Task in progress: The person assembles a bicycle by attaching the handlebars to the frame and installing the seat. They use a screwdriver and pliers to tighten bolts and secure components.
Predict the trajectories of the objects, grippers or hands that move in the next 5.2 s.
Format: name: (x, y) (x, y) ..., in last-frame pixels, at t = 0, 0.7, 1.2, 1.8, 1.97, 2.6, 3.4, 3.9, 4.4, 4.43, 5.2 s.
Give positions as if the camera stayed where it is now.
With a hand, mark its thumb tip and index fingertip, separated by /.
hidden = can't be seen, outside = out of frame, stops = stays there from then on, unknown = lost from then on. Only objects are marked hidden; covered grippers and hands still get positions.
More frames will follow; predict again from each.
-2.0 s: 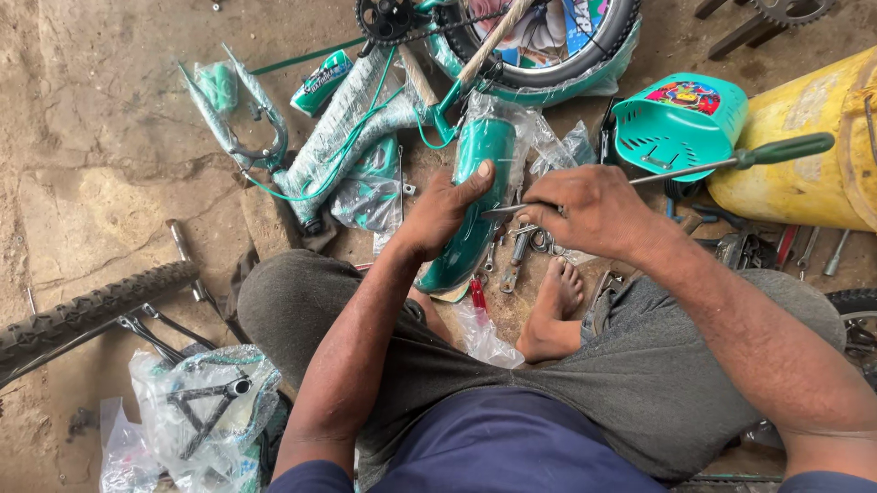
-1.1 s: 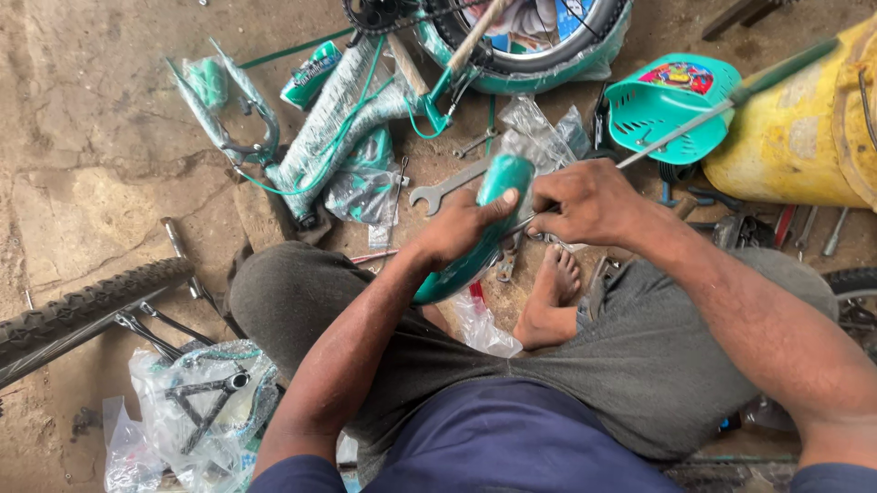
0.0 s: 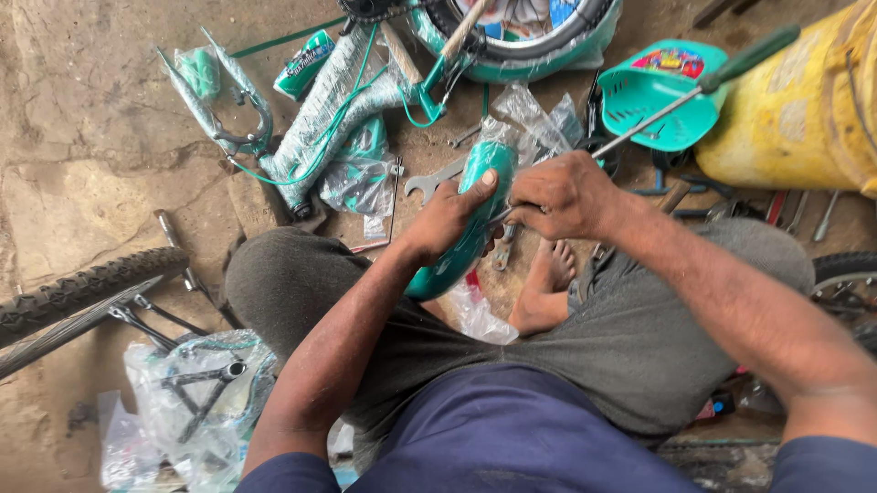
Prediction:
teal mudguard in plastic wrap: (469, 216) (451, 182) (462, 154) (471, 160) (478, 153) (449, 145) (423, 138) (420, 125) (429, 129) (430, 129) (461, 163)
long green-handled screwdriver: (651, 119) (683, 147) (676, 142) (673, 148) (668, 148) (663, 208) (588, 270) stops
blue-handled pliers: (483, 211) (483, 211) (483, 211) (483, 211) (483, 211) (483, 211) (483, 211) (412, 175) (451, 237) (462, 246) (480, 246)
left hand: (491, 172)/(498, 217) (482, 143)/(467, 184) (483, 132)/(483, 163) (496, 170)/(489, 151) (494, 159)/(487, 152) (471, 124)/(466, 149) (458, 141)/(451, 150) (433, 127)/(450, 154) (448, 117)/(451, 142) (449, 118)/(453, 140) (496, 151)/(488, 157)
right hand: (515, 218)/(528, 202) (508, 193)/(518, 198) (523, 178)/(542, 182) (522, 191)/(539, 186) (522, 193)/(534, 192) (501, 186)/(513, 192) (496, 212)/(513, 193) (495, 215)/(500, 215) (527, 231)/(499, 220) (531, 242)/(498, 230) (526, 263)/(513, 265)

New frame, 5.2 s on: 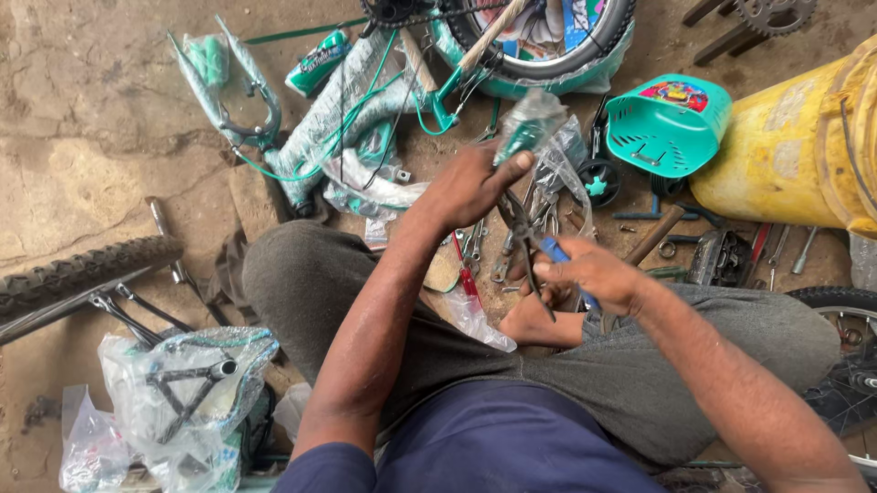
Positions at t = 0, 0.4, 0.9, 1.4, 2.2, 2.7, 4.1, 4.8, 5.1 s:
teal mudguard in plastic wrap: (486, 164) (495, 170) (486, 175) (491, 172) (483, 169) (450, 136) (162, 290) outside (196, 470)
blue-handled pliers: (534, 246) (531, 247) (518, 257) (520, 257) (518, 248) (529, 221) (497, 184) stops
left hand: (527, 157)/(512, 162) (538, 164)/(525, 167) (530, 162)/(513, 175) (532, 169)/(510, 177) (524, 170)/(487, 190) (484, 141)/(477, 139) (161, 362)/(76, 316) outside (66, 420)/(43, 432)
right hand: (537, 270)/(522, 271) (521, 276)/(523, 275) (513, 283)/(500, 263) (509, 286)/(495, 263) (510, 270)/(500, 260) (514, 234)/(524, 223) (382, 191)/(382, 186) (474, 132)/(477, 118) (483, 158)/(483, 144)

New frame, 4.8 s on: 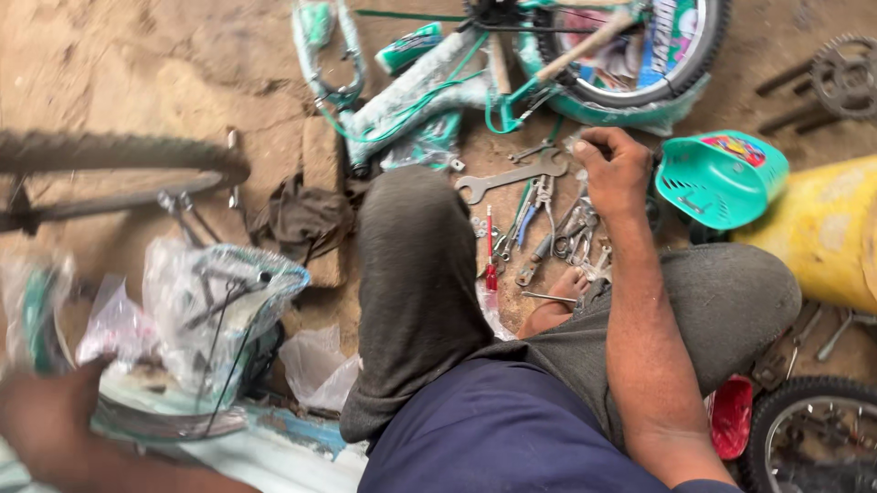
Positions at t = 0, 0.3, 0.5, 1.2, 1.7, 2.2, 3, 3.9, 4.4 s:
teal mudguard in plastic wrap: (89, 397) (212, 360) hidden hidden hidden hidden hidden hidden hidden
teal printed foam pad: (410, 47) (410, 47) (410, 47) (410, 47) (416, 50) (418, 146) (447, 172) (463, 170) (445, 149)
clear bag of small teal and black parts: (422, 151) (422, 151) (422, 151) (422, 151) (419, 156) (446, 180) (454, 190) (461, 192) (461, 192)
bagged teal accessory with orange detail: (443, 130) (443, 130) (443, 130) (443, 130) (442, 137) (476, 192) (498, 244) stops
bag of green handlebar grips: (315, 25) (315, 25) (315, 25) (315, 25) (315, 25) (315, 25) (315, 25) (337, 19) outside
left hand: (105, 363)/(46, 395) (122, 264)/(97, 266) (393, 115)/(374, 65) (408, 70)/(396, 53) (411, 70)/(395, 60) (415, 169)/(398, 155) (443, 187)/(428, 171) (365, 29)/(342, 39) outside
right hand: (576, 146)/(583, 135) (567, 175)/(569, 163) (552, 178)/(556, 168) (462, 156)/(474, 149) (445, 122)/(451, 135) (495, 168)/(490, 164) (458, 170)/(466, 150) (481, 139)/(483, 138) (502, 132)/(505, 128)

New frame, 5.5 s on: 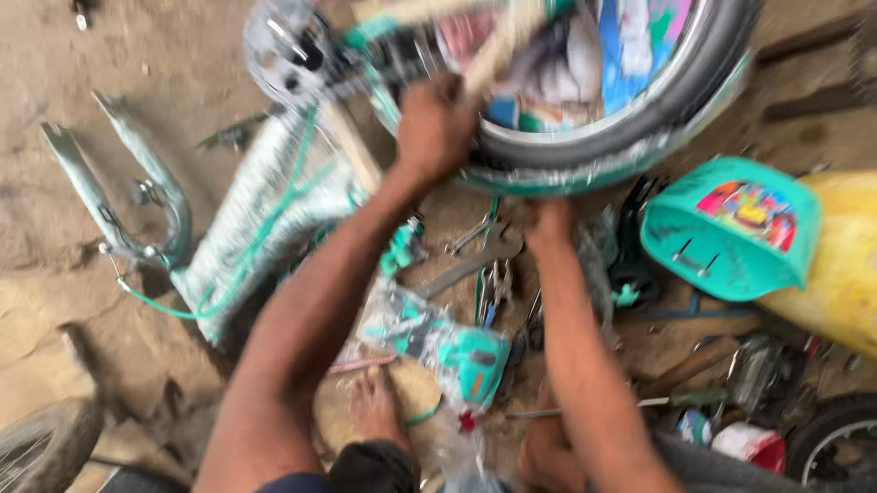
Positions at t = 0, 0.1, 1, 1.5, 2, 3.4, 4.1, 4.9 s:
teal bicycle frame with rear wheel: (322, 157) (309, 175) (292, 194) (310, 218) (301, 210) (310, 236) (320, 242) (320, 242)
handlebar wrapped in brown paper: hidden hidden (240, 86) (299, 153) (294, 135) (641, 183) (485, 265) (484, 275)
left hand: (479, 97)/(462, 99) (459, 88)/(451, 83) (428, 119)/(411, 113) (457, 206)/(450, 196) (441, 197)/(434, 189) (459, 225)/(456, 191) (422, 346)/(417, 328) (193, 217)/(195, 204)
right hand: (555, 176)/(544, 167) (537, 144)/(535, 138) (518, 126)/(521, 120) (497, 148)/(500, 144) (478, 255)/(477, 252) (574, 293)/(587, 278) (465, 351)/(473, 350) (411, 369)/(421, 354)

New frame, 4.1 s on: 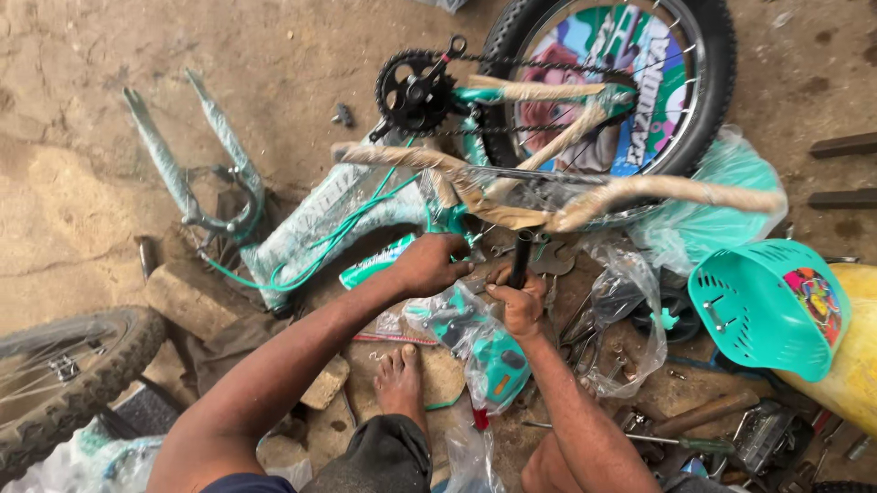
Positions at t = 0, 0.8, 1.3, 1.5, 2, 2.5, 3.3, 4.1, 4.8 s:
handlebar wrapped in brown paper: (532, 222) (544, 240) stops
teal bottle in clear plastic bag: outside outside outside outside outside outside outside (479, 123) (519, 318)
left hand: (468, 269)/(463, 257) (314, 115)/(317, 105) (303, 78)/(269, 60) (311, 78)/(275, 60) (315, 81)/(277, 64) (325, 79)/(287, 63) (321, 84)/(283, 67) (308, 79)/(269, 57) (389, 173)/(379, 178)
right hand: (494, 289)/(501, 288) (462, 278)/(468, 273) outside outside unknown

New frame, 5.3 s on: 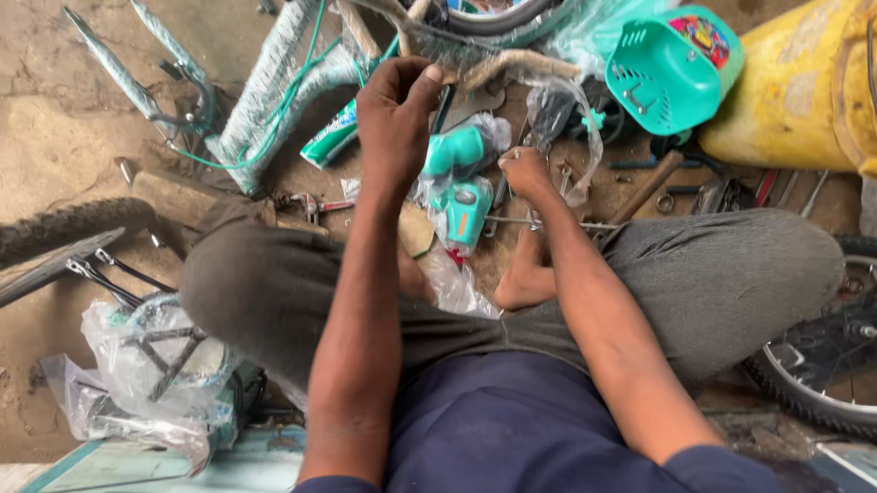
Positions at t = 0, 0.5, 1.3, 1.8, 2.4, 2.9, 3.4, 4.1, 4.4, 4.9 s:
teal bottle in clear plastic bag: (456, 149) (456, 149) (432, 96) (459, 129) (442, 129) (481, 135) (469, 131) (464, 130) (461, 134) (461, 146)
left hand: (430, 76)/(429, 77) (420, 109)/(411, 111) (412, 112)/(382, 99) (476, 142)/(448, 105) (471, 144)/(434, 87) (495, 164)/(461, 95) (464, 135)/(459, 124) (458, 126)/(442, 136) (458, 128)/(453, 142) (498, 182)/(485, 193)
right hand: (499, 162)/(502, 163) (496, 145)/(499, 150) (480, 88)/(480, 76) (510, 91)/(503, 71) (496, 130)/(493, 111) (508, 107)/(507, 101) (493, 119)/(488, 117) (463, 137)/(475, 128) (466, 136)/(475, 125) (511, 122)/(519, 123)

